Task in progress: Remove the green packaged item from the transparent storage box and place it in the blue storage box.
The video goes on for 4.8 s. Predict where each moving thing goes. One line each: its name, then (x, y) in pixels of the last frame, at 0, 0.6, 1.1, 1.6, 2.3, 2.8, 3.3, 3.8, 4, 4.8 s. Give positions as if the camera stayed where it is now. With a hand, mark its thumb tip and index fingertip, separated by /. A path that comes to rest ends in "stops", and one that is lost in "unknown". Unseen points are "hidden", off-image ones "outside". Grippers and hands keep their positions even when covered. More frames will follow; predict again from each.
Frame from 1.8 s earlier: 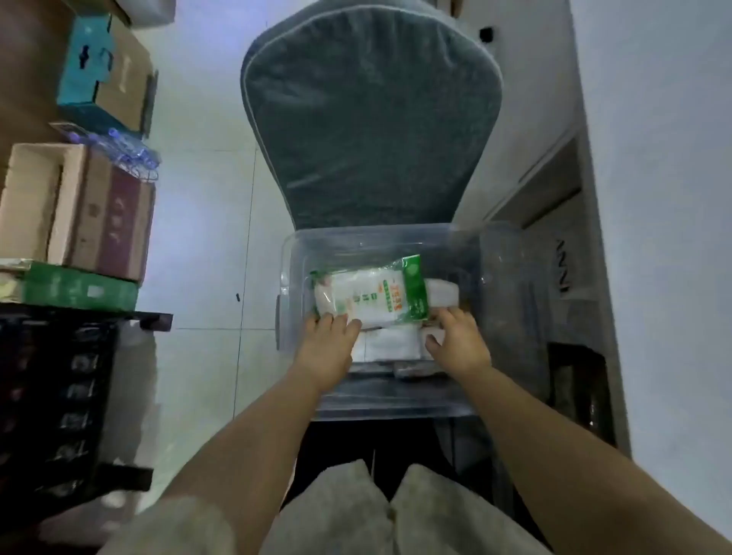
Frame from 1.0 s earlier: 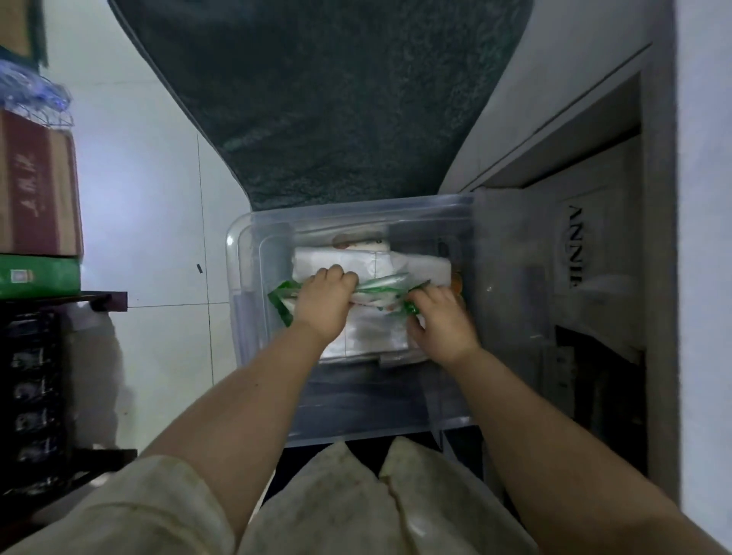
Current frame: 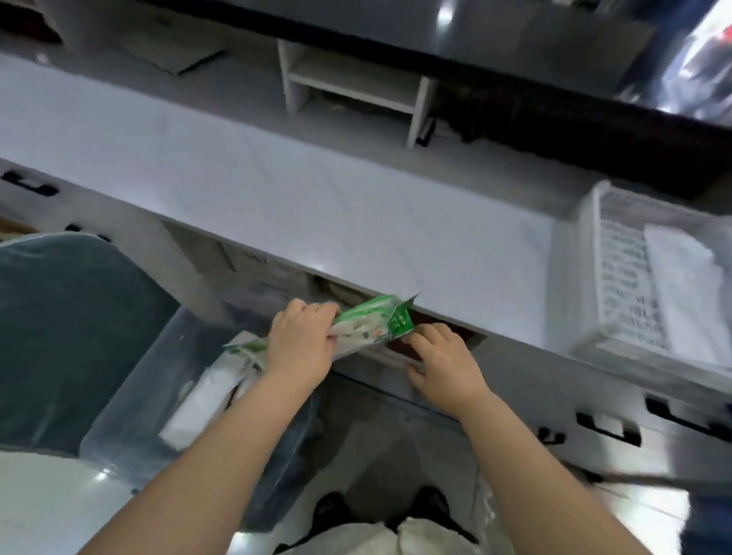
green and white glove packet: (349, 326) outside outside outside outside outside outside outside stops
green and white glove packet: (252, 348) (532, 257) (606, 202) (657, 237) (657, 237) (657, 237) (657, 237) (658, 236) (645, 246) (718, 220)
left hand: (332, 333)/(334, 316) outside outside outside outside outside outside (727, 230)/outside (661, 246)/(662, 210) outside
right hand: (408, 364)/(405, 336) outside outside outside outside outside outside outside outside outside

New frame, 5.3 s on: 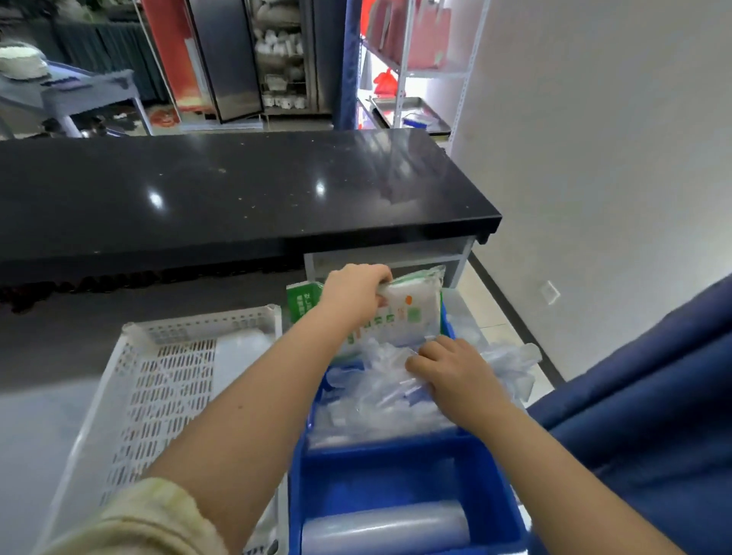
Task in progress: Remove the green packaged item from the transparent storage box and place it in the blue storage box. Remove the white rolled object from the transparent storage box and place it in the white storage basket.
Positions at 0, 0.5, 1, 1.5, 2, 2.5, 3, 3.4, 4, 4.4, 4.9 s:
crumpled clear plastic gloves: (429, 375) (410, 336) (377, 348) (383, 355) (391, 353) (390, 350) (384, 348) (396, 355) (396, 355) (396, 355) hidden
left hand: (386, 297)/(390, 278) (350, 291)/(351, 272) (349, 358)/(352, 338) (370, 367)/(362, 381) (379, 377)/(380, 358) (373, 381)/(379, 360) (369, 378)/(365, 349) (378, 393)/(383, 359) (365, 368)/(367, 337) (234, 400)/(219, 369) outside
right hand: (425, 391)/(423, 376) (402, 335)/(386, 329) (399, 354)/(383, 326) (403, 356)/(390, 356) (407, 353)/(397, 349) (418, 395)/(402, 371) (388, 374)/(385, 362) (407, 377)/(399, 357) (404, 355)/(399, 335) (261, 386)/(241, 361) outside

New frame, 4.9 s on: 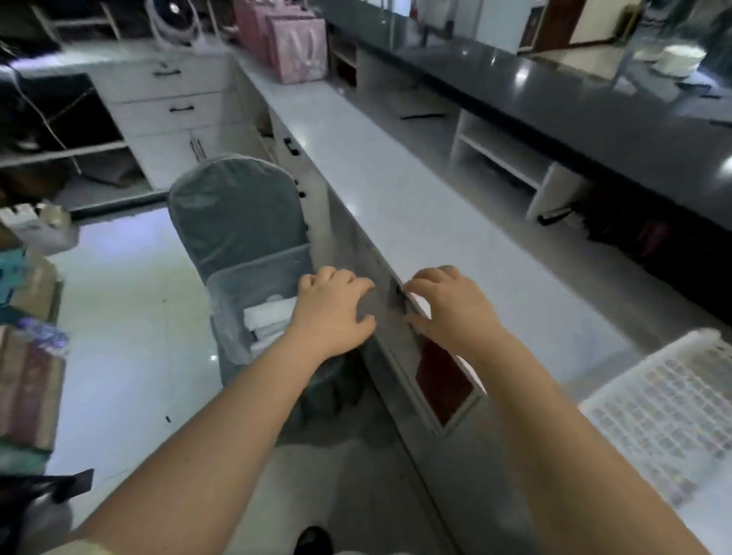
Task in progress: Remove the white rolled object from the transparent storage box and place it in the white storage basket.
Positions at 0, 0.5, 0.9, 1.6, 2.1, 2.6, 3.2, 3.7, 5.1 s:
large folded bundle of white bags: hidden (289, 305) (289, 305) (289, 306) (297, 297) (301, 295) (306, 288) (305, 290) (285, 230)
large folded bundle of white bags: hidden hidden hidden (315, 308) (315, 308) (315, 308) (315, 308) (315, 308) (272, 258)
small banded bundle of white bags: hidden (293, 339) (293, 339) (293, 339) (293, 339) (293, 339) (275, 336) (277, 344) (257, 274)
left hand: (372, 315)/(371, 284) (245, 305)/(242, 290) (274, 319)/(270, 312) (278, 337)/(277, 330) (280, 344)/(283, 334) (280, 344)/(282, 332) (289, 327)/(304, 316) (299, 342)/(302, 332) (252, 261)/(254, 254)
right hand: (409, 310)/(406, 288) (283, 292)/(281, 280) (294, 295)/(288, 290) (294, 307)/(293, 299) (305, 298)/(304, 295) (308, 297)/(306, 294) (312, 290)/(311, 287) (312, 293)/(310, 290) (292, 232)/(288, 226)

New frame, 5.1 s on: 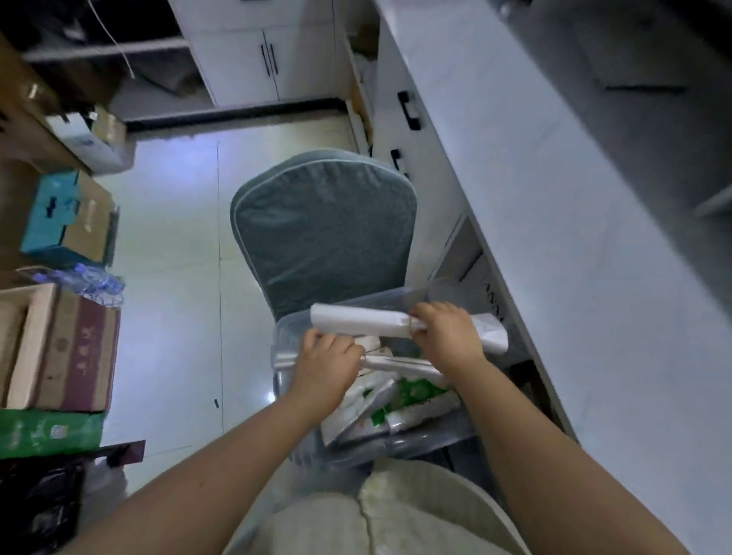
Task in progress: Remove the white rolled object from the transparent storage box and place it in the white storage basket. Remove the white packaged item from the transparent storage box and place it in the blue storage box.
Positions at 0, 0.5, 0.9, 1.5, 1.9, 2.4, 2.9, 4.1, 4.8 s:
large folded bundle of white bags: (406, 325) (528, 473) outside hidden hidden outside outside stops
large folded bundle of white bags: (377, 364) (495, 476) outside hidden hidden hidden hidden hidden hidden
left hand: (349, 373)/(355, 364) (470, 487)/(462, 473) unknown
right hand: (416, 330)/(410, 313) (540, 505)/(546, 474) unknown

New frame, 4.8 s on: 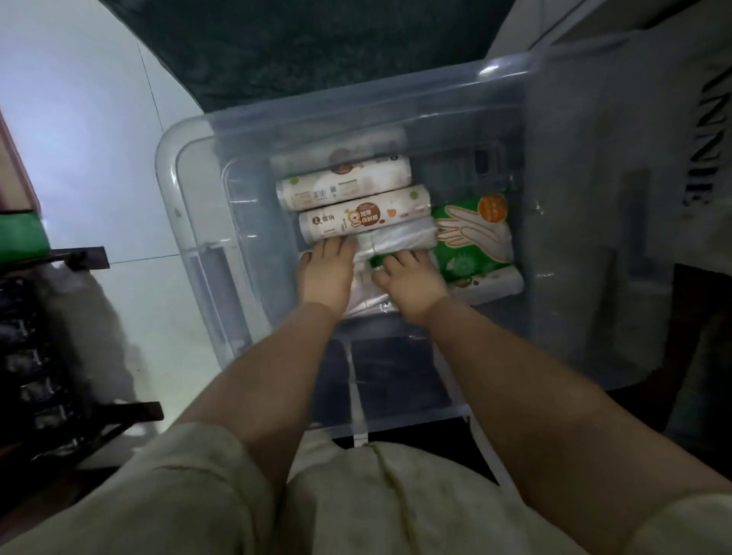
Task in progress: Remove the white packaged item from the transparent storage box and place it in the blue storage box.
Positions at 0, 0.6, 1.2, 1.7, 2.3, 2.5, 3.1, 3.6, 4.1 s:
small banded bundle of white bags: (375, 243) (370, 250) (366, 249) outside hidden outside outside outside outside
small banded bundle of white bags: (372, 292) (389, 293) (399, 297) (562, 554) outside outside outside outside outside
left hand: (346, 270)/(347, 243) (350, 269)/(354, 238) (362, 252)/(370, 225) (627, 538)/(721, 511) unknown
right hand: (400, 291)/(380, 271) (435, 303)/(412, 285) (442, 290)/(417, 274) outside outside outside outside outside outside

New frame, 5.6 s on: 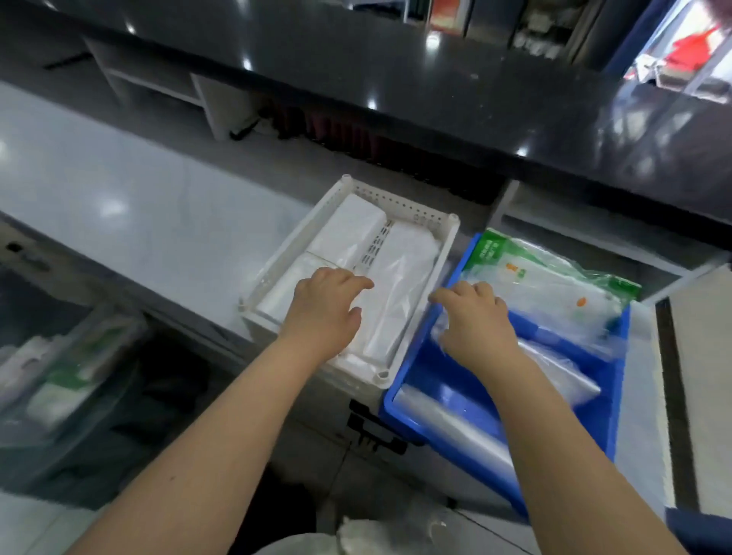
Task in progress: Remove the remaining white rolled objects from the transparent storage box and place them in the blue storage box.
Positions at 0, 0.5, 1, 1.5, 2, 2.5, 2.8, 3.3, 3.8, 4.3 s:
white roll with cartoon label: (1, 369) (1, 369) (1, 369) (1, 369) (2, 365) (12, 367) outside outside (41, 247) (382, 365)
white roll with cartoon label: hidden (31, 366) (31, 366) (31, 366) (25, 369) (52, 358) (20, 343) outside (53, 327) (397, 472)
left hand: (355, 306)/(368, 281) (22, 298)/(35, 268) outside outside (1, 380)/outside (10, 381)/(8, 369) outside outside (31, 266)/(34, 230) (357, 382)/(380, 346)
right hand: (450, 326)/(434, 293) (91, 276)/(83, 264) outside outside (46, 359)/(37, 361) (68, 350)/(59, 351) (43, 339)/(27, 336) outside (83, 353)/(85, 311) (416, 503)/(440, 454)

